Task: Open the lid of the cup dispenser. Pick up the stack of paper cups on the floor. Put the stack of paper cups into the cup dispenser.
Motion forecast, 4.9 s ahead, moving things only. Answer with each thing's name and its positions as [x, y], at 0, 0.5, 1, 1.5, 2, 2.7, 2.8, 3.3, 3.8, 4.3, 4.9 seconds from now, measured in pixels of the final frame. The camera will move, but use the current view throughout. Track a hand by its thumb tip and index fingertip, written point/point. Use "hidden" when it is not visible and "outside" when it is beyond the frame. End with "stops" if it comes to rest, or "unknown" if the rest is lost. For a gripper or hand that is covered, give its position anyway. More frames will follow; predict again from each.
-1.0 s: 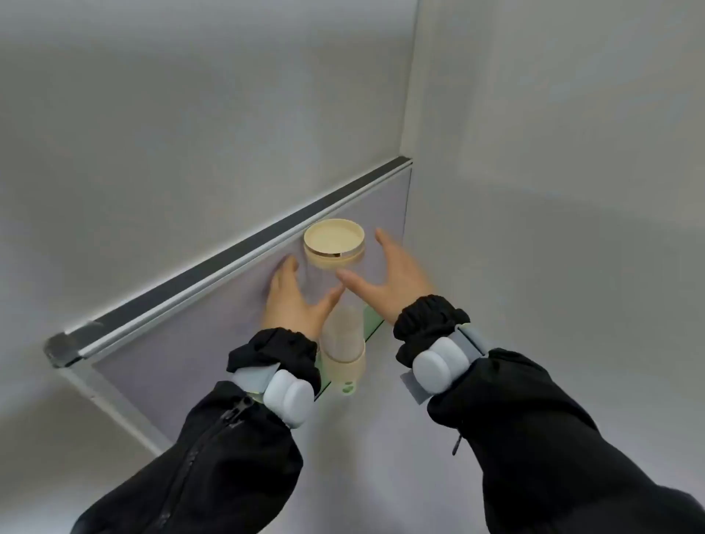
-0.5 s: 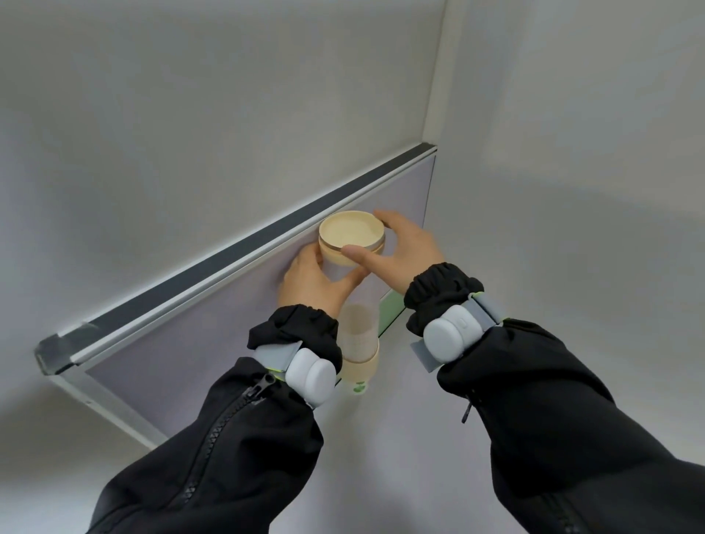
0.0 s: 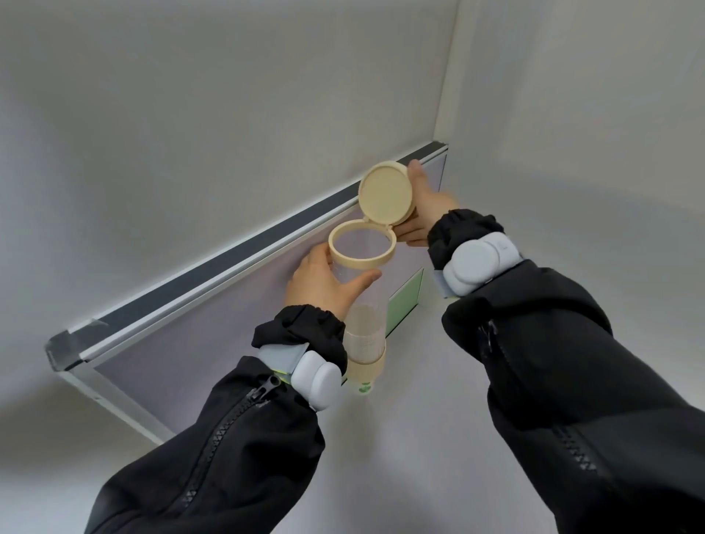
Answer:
stack of white paper cups: hidden outside outside outside outside outside outside [472, 409] [404, 240] [367, 160] [362, 228]
left hand: [379, 269]/[340, 249] [382, 277]/[340, 248] [505, 445]/[490, 366] outside/[579, 502] outside/[527, 533] outside/[538, 533] outside/[532, 510] [464, 435]/[453, 369] [398, 246]/[365, 180] [365, 159]/[342, 106] [360, 233]/[342, 196]
right hand: [405, 160]/[393, 222] [425, 176]/[399, 226] [521, 373]/[526, 350] outside outside outside outside [473, 438]/[494, 385] [413, 252]/[437, 195] [370, 159]/[390, 119] [362, 234]/[381, 198]

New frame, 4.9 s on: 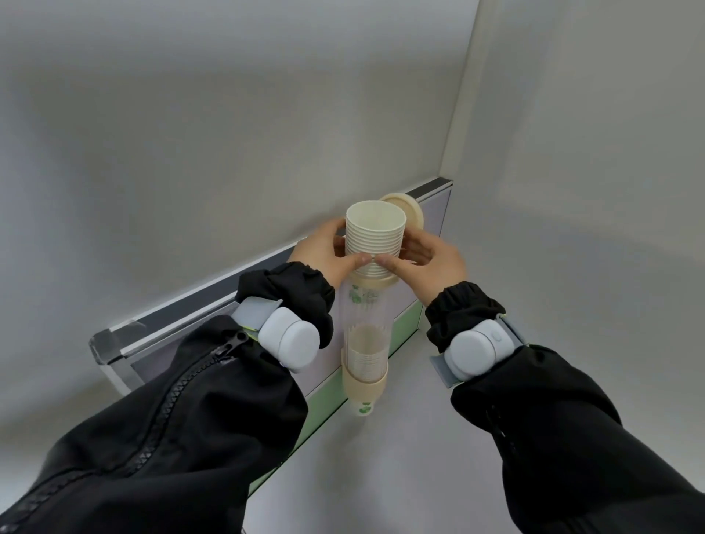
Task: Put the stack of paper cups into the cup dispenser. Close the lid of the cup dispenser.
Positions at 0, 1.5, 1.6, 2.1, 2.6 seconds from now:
beige dispenser lid: [405, 209] [405, 209] [405, 209] [374, 240] [367, 255]
stack of white paper cups: [373, 251] [371, 329] stops
left hand: [372, 255]/[357, 221] [387, 296]/[351, 263] [384, 294]/[351, 268] stops
right hand: [374, 256]/[392, 225] [437, 212]/[433, 218] [432, 209]/[417, 216] [389, 243]/[385, 234] [377, 274]/[371, 261]

